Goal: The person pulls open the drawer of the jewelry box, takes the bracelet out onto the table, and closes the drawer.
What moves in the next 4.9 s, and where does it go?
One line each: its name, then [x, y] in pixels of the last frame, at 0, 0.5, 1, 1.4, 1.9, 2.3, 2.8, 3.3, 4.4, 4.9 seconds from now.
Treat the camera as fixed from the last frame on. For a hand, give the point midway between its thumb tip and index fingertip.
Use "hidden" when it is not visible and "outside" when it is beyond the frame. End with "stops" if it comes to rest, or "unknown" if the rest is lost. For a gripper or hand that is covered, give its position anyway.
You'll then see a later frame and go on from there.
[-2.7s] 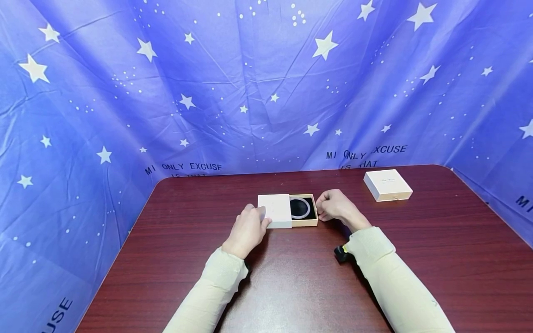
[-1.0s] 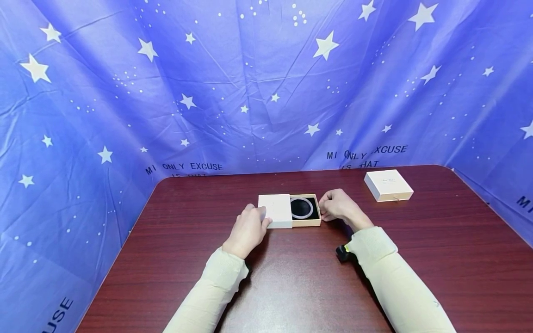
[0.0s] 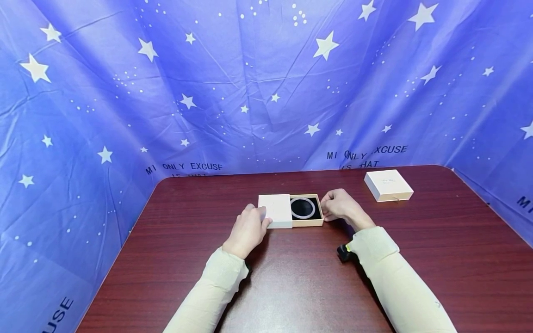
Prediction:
right hand: [329, 209] [329, 208] [330, 203] [328, 197] [322, 195] [318, 196] [313, 199] [310, 202] [307, 207] [305, 207]

